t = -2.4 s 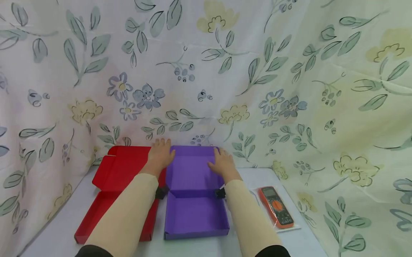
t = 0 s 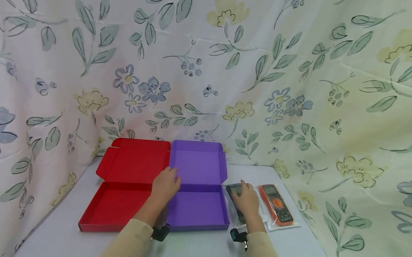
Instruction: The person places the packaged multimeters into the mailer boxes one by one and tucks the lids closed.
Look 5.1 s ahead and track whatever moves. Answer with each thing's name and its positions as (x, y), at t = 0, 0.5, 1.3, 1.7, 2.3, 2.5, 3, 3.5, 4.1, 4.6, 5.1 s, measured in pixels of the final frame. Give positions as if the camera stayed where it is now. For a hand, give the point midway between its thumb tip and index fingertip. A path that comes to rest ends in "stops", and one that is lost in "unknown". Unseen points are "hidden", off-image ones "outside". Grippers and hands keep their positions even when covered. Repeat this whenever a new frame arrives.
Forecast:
left hand: (177, 175) (174, 181) (174, 192) (173, 195) (171, 200) stops
right hand: (238, 187) (243, 198) (243, 201) (243, 201) (243, 202) (243, 202) (242, 202) (244, 202) (246, 203) (250, 204) (252, 206)

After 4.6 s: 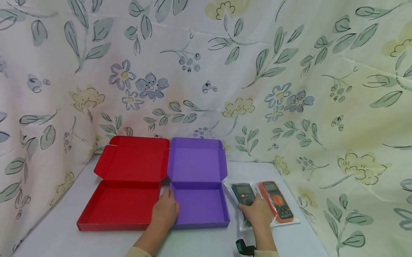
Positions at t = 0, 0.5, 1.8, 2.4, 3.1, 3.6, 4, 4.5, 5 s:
bagged dark green multimeter: (247, 203) (249, 204) (241, 203) (234, 202) (224, 202) (216, 202) (211, 201) (208, 201) (205, 201)
right hand: (250, 202) (252, 204) (241, 204) (236, 203) (225, 203) (217, 205) (213, 205) (208, 204) (204, 203)

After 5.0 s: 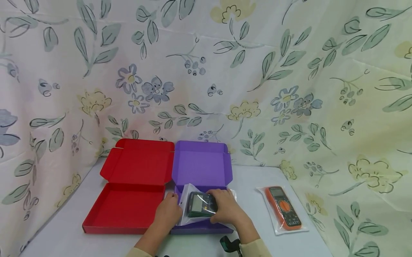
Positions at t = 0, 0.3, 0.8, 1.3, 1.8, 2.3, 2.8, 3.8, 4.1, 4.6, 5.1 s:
right hand: (209, 208) (206, 208) (205, 208) (203, 209) stops

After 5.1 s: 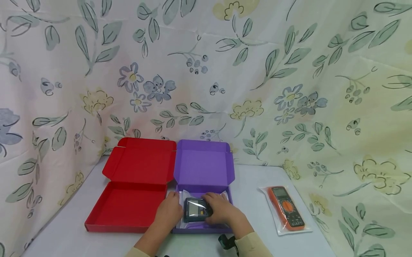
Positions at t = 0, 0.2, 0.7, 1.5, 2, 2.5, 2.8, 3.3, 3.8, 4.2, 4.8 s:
left hand: (177, 201) (178, 200) (182, 192) (179, 172) (177, 170) (179, 171) (179, 172) (178, 174) (176, 175) (178, 176) (179, 178)
right hand: (203, 210) (202, 206) (208, 191) (228, 178) (232, 179) (230, 179) (230, 179) (231, 180) (229, 182) stops

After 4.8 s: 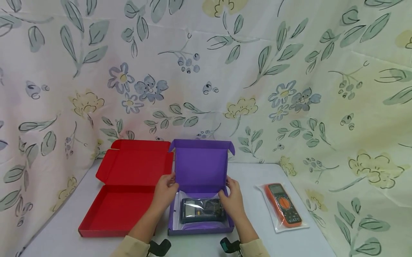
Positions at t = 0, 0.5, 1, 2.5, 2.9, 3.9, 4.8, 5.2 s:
purple mailer box: (201, 188) (201, 191) (201, 196) (202, 205) (202, 208) (201, 210) stops
left hand: (174, 180) (173, 183) (172, 187) (167, 190) (171, 195) (172, 200) (171, 202) (172, 203)
right hand: (223, 185) (226, 185) (230, 186) (236, 200) (232, 201) (230, 203) stops

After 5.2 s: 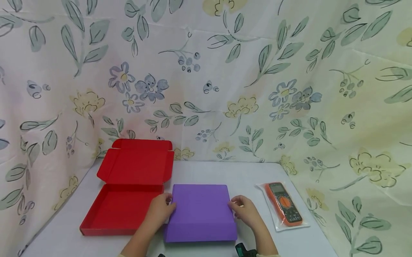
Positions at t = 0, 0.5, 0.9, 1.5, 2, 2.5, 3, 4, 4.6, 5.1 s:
left hand: (172, 202) (168, 216) (169, 228) (171, 233) (170, 232) (170, 233) (170, 233) (175, 232) stops
right hand: (230, 204) (235, 216) (233, 225) (233, 227) (234, 230) (234, 229) (234, 229) (230, 226) stops

